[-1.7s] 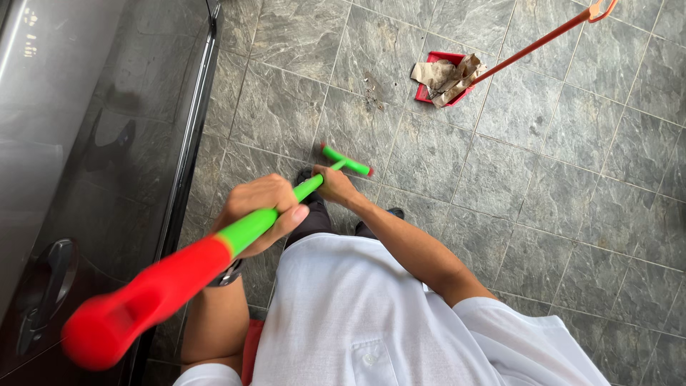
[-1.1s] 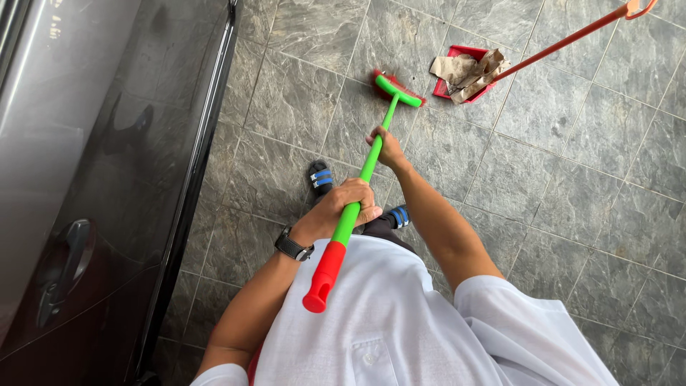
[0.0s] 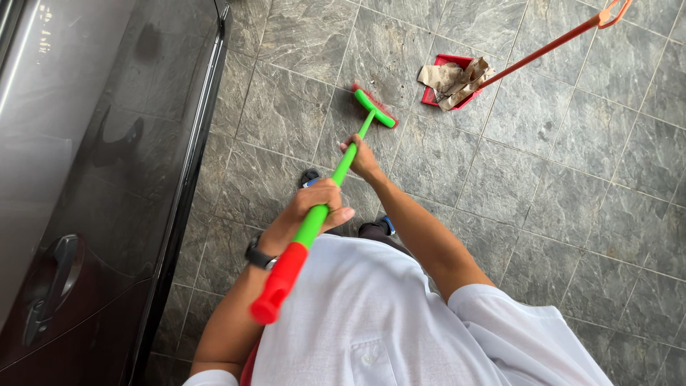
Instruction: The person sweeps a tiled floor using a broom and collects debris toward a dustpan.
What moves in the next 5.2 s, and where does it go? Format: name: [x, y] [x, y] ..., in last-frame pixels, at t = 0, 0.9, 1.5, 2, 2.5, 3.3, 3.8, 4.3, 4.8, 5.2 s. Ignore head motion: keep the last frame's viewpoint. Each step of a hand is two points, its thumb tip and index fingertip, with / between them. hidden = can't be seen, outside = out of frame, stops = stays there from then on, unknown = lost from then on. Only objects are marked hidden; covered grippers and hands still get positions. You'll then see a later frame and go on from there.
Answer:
green and red broom: [339, 175] [303, 157] [233, 169] [240, 164] [259, 160] [240, 159] [260, 159] [312, 181] [355, 198] [391, 213]
left hand: [354, 212]/[330, 213] [301, 174]/[284, 179] [198, 189]/[168, 198] [219, 171]/[197, 183] [230, 173]/[213, 183] [204, 166]/[195, 179] [218, 166]/[217, 174] [314, 192]/[304, 202] [373, 254]/[356, 249] [409, 219]/[394, 231]
right hand: [339, 145]/[346, 144] [305, 145]/[314, 145] [251, 157]/[264, 156] [250, 155]/[257, 152] [286, 139]/[295, 138] [262, 151]/[269, 147] [290, 144]/[293, 139] [322, 180]/[323, 173] [356, 166]/[364, 164] [379, 203]/[388, 198]

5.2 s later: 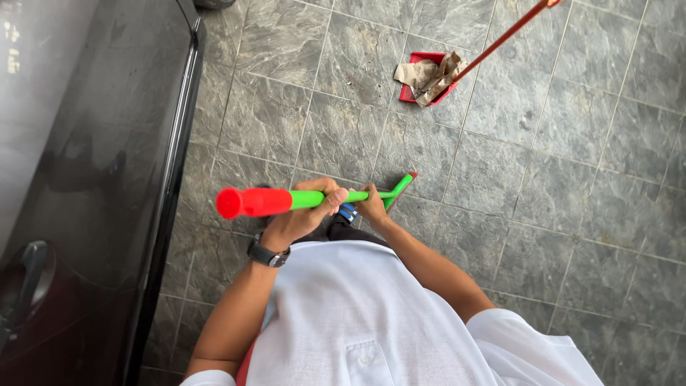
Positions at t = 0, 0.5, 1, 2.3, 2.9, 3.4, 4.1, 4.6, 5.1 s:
green and red broom: [349, 197] [310, 169] [206, 204] [140, 189] [151, 188] [108, 182] [163, 147] [151, 106] [203, 107]
left hand: [345, 192]/[334, 206] [303, 192]/[288, 201] [175, 228]/[159, 230] [26, 189]/[50, 206] [37, 194]/[61, 195] [11, 172]/[22, 185] [59, 142]/[74, 154] [96, 71]/[93, 97] [138, 81]/[146, 97]
right hand: [348, 193]/[358, 188] [321, 142]/[330, 144] [225, 200]/[232, 191] [191, 181]/[191, 174] [207, 164]/[214, 157] [154, 183]/[157, 174] [210, 136]/[220, 132] [175, 107]/[175, 111] [241, 103]/[249, 99]

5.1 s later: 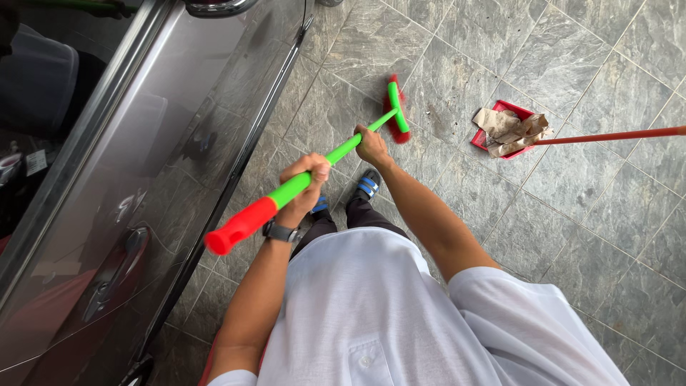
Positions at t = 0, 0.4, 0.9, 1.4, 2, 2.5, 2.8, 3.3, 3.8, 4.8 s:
green and red broom: [334, 157] [286, 181] [301, 187] [314, 186] [358, 244] [377, 241] [402, 287] [454, 309] [477, 301] [553, 270]
left hand: [329, 167]/[323, 174] [273, 204]/[261, 209] [295, 208]/[284, 212] [295, 213]/[287, 212] [336, 262]/[331, 266] [387, 316]/[368, 304] [424, 362]/[404, 348] outside/[480, 383] [541, 377]/[516, 372] [660, 325]/[619, 315]
right hand: [349, 139]/[356, 136] [303, 172]/[303, 166] [307, 185]/[311, 172] [335, 167]/[335, 160] [369, 227]/[376, 228] [375, 206]/[383, 207] [401, 260]/[406, 256] [440, 263]/[436, 264] [459, 274]/[467, 269] [510, 255]/[517, 253]

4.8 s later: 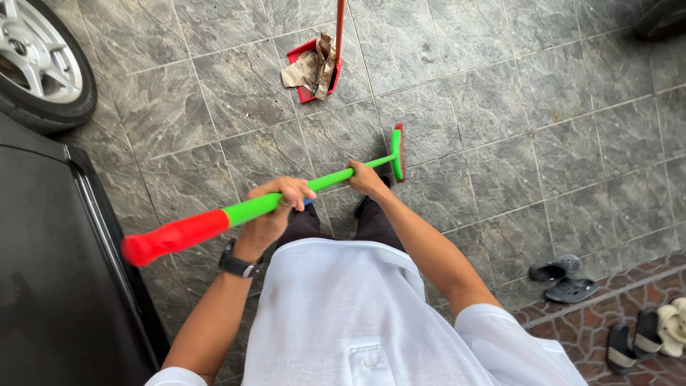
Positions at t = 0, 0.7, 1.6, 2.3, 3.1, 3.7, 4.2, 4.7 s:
green and red broom: [324, 181] [372, 182] [372, 181] [432, 161] [469, 124] [453, 32] [510, 26] outside
left hand: [295, 194]/[298, 203] [424, 206]/[400, 208] [436, 219]/[403, 216] [487, 167]/[469, 174] [501, 119]/[490, 124] [542, 6]/[514, 9] outside outside
right hand: [342, 181]/[348, 173] [362, 178]/[362, 169] [355, 180]/[353, 171] [410, 158]/[414, 155] [459, 130]/[464, 117] [419, 56]/[419, 57] [488, 40]/[494, 40] [467, 18]/[469, 7]

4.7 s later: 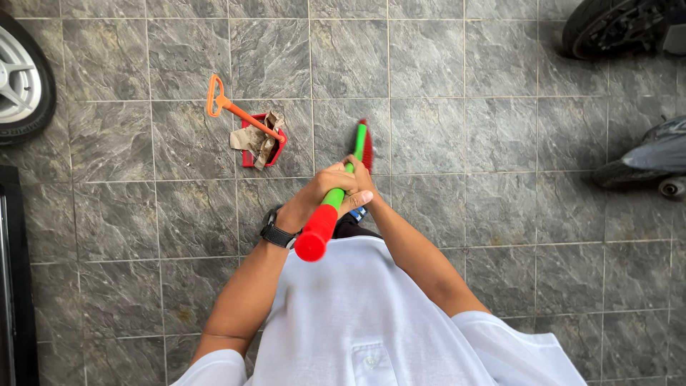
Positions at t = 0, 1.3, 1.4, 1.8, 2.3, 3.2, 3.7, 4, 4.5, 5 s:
green and red broom: [346, 176] [347, 99] [351, 95] [368, 107] [358, 63] [406, 32] [443, 37] [416, 17] outside outside
left hand: [368, 200]/[344, 201] [366, 86]/[343, 88] [364, 75]/[346, 80] [367, 83]/[360, 89] [370, 36]/[351, 39] outside/[426, 3] [478, 3]/[457, 16] outside outside outside
right hand: [337, 177]/[343, 166] [339, 114]/[345, 112] [350, 110]/[356, 107] [368, 118]/[378, 111] [361, 85]/[362, 81] [388, 61]/[392, 60] [426, 50]/[435, 49] [392, 44]/[401, 45] [414, 24]/[422, 24] [359, 25]/[362, 22]

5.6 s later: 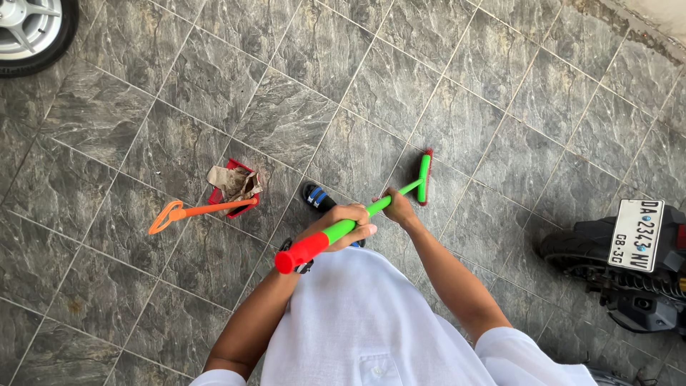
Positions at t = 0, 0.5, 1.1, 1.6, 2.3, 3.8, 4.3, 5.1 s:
green and red broom: [371, 210] [317, 181] [326, 174] [274, 142] [373, 118] [300, 142] [284, 163] [271, 163]
left hand: [374, 231]/[356, 232] [333, 212]/[308, 213] [308, 175]/[309, 178] [280, 142]/[256, 153] [383, 101]/[369, 109] [332, 137]/[309, 154] [300, 166]/[279, 185] [268, 167]/[245, 185]
right hand: [371, 201]/[383, 200] [304, 170]/[316, 173] [338, 169]/[349, 165] [275, 148]/[280, 144] [370, 125]/[379, 114] [289, 148]/[296, 140] [278, 167]/[287, 162] [289, 180]/[282, 173]

